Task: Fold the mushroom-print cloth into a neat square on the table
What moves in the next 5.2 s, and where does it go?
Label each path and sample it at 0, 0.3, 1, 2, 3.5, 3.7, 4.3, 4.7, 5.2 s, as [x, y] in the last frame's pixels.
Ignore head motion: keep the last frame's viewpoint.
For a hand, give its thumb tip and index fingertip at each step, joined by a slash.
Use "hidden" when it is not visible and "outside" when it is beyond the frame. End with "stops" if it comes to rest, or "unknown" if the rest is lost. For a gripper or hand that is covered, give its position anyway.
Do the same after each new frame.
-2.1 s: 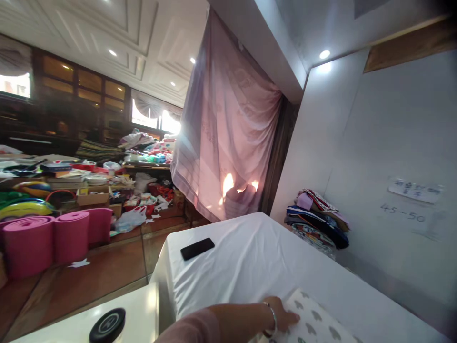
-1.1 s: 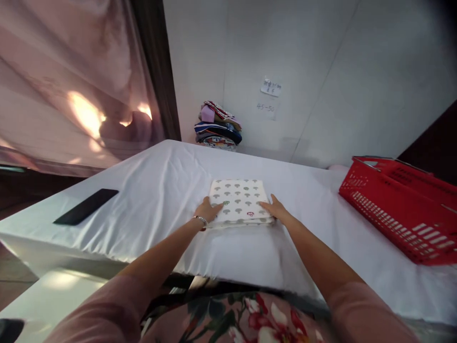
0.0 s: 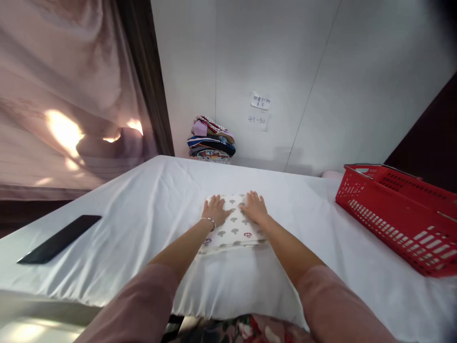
white mushroom-print cloth: [234, 221] [237, 223] [234, 222] [237, 183] [233, 219] stops
left hand: [231, 211]/[226, 201] [231, 212]/[226, 203] [218, 202]/[214, 207] [206, 196]/[206, 182] [209, 244]/[214, 235] [211, 240]/[212, 235] [212, 215]/[206, 209] [213, 211]/[208, 207] [214, 210]/[208, 207]
right hand: [241, 206]/[248, 196] [246, 208]/[253, 199] [256, 208]/[267, 201] [264, 191]/[267, 180] [261, 214]/[262, 218] [263, 217]/[264, 221] [261, 206]/[263, 209] [258, 202]/[261, 205] [260, 210]/[264, 206]

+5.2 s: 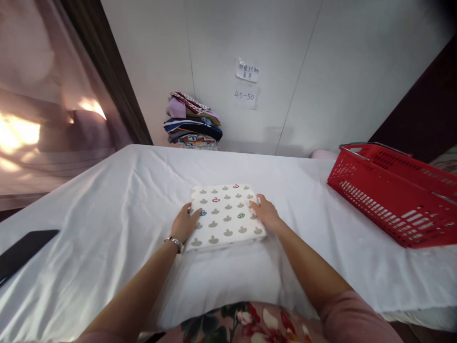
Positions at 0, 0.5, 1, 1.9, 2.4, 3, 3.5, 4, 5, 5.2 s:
left hand: [201, 208]/[194, 204] [203, 210]/[193, 205] [207, 215]/[196, 204] [217, 206]/[207, 195] [219, 208]/[211, 196] [219, 208]/[211, 196] [217, 213]/[211, 201] [219, 226]/[213, 211] [189, 251]/[208, 230] [188, 251]/[207, 231]
right hand: [252, 202]/[257, 197] [253, 210]/[258, 200] [252, 214]/[254, 204] [232, 210]/[239, 196] [231, 195]/[241, 185] [226, 208]/[234, 192] [229, 215]/[236, 200] [231, 223]/[237, 207] [266, 236]/[247, 226] [267, 236]/[249, 226]

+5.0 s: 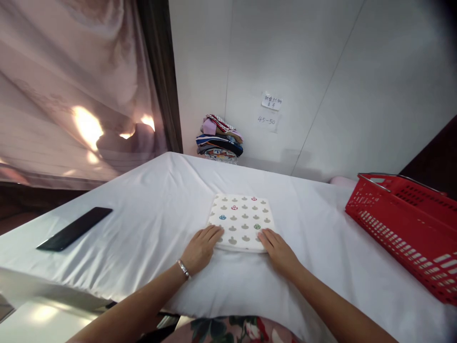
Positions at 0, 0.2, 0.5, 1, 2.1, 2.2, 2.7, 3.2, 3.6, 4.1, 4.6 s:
left hand: [205, 246]/[223, 231] [205, 245]/[223, 231] [211, 233]/[222, 220] [221, 182]/[219, 180] [235, 199]/[233, 194] [245, 200]/[245, 196] [261, 200]/[259, 200] [262, 198]/[261, 195] [263, 199]/[264, 198] [262, 198]/[259, 198] [245, 201]/[238, 202]
right hand: [276, 249]/[258, 235] [276, 249]/[260, 235] [277, 238]/[262, 225] [285, 189]/[282, 174] [269, 202]/[270, 200] [269, 202]/[270, 199] [268, 199]/[266, 199] [267, 201]/[266, 197] [270, 198]/[266, 197] [266, 201]/[267, 195] [268, 201]/[269, 194]

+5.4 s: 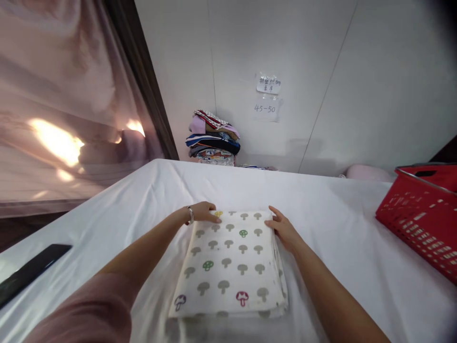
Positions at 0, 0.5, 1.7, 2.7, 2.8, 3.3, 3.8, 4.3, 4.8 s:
white mushroom-print cloth: [231, 261] [222, 193] [226, 235] stops
left hand: [220, 222]/[214, 218] [193, 180]/[190, 156] [209, 272]/[214, 259] [212, 231]/[206, 217] [212, 231]/[206, 217] unknown
right hand: [266, 221]/[269, 206] [279, 184]/[284, 145] [260, 227]/[260, 224] [257, 216]/[260, 212] [258, 216]/[260, 212] [256, 208]/[261, 205] [259, 207]/[260, 208] [251, 213]/[257, 203] [242, 238]/[249, 221]

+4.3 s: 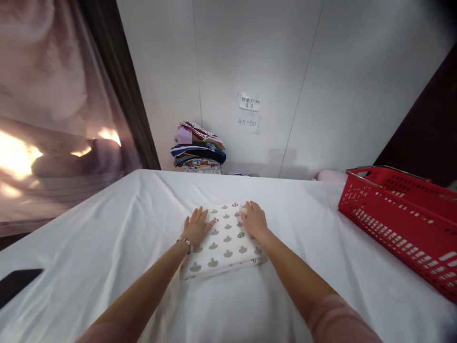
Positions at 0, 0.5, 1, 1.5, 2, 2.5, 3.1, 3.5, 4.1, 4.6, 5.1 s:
white mushroom-print cloth: [222, 240] [222, 238] [223, 238] [222, 240] [223, 235] [220, 231] [229, 258] [231, 254] stops
left hand: [213, 224]/[210, 213] [221, 246]/[222, 230] [191, 279]/[206, 257] [183, 277]/[204, 256] [191, 267]/[205, 250] [188, 233]/[182, 210] [209, 217]/[206, 218] [209, 217]/[202, 215] [259, 246]/[256, 241] [271, 251]/[259, 245] [265, 247]/[260, 249]
right hand: [242, 215]/[246, 206] [235, 237]/[241, 222] [258, 266]/[244, 251] [259, 257]/[243, 247] [255, 252]/[243, 242] [270, 226]/[255, 211] [257, 215]/[254, 205] [254, 212]/[255, 207] [269, 239]/[268, 241] [270, 247]/[267, 245] [266, 240]/[269, 247]

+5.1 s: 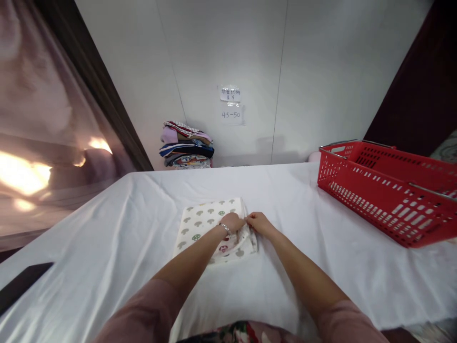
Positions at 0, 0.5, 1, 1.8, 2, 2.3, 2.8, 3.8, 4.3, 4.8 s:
left hand: [243, 224]/[240, 227] [248, 225]/[245, 228] [229, 232]/[231, 220] [193, 221]/[189, 214] [192, 221]/[184, 215] [194, 222]/[186, 215] [196, 216]/[193, 219] [194, 215]/[193, 219] [194, 213]/[193, 218] [183, 210]/[181, 216]
right hand: [246, 219]/[248, 224] [248, 221]/[249, 225] [214, 218]/[215, 205] [219, 216]/[230, 203] [213, 214]/[225, 200] [223, 214]/[234, 201] [224, 215]/[235, 202] [213, 214]/[222, 203] [239, 209]/[247, 200] [232, 219]/[237, 207]

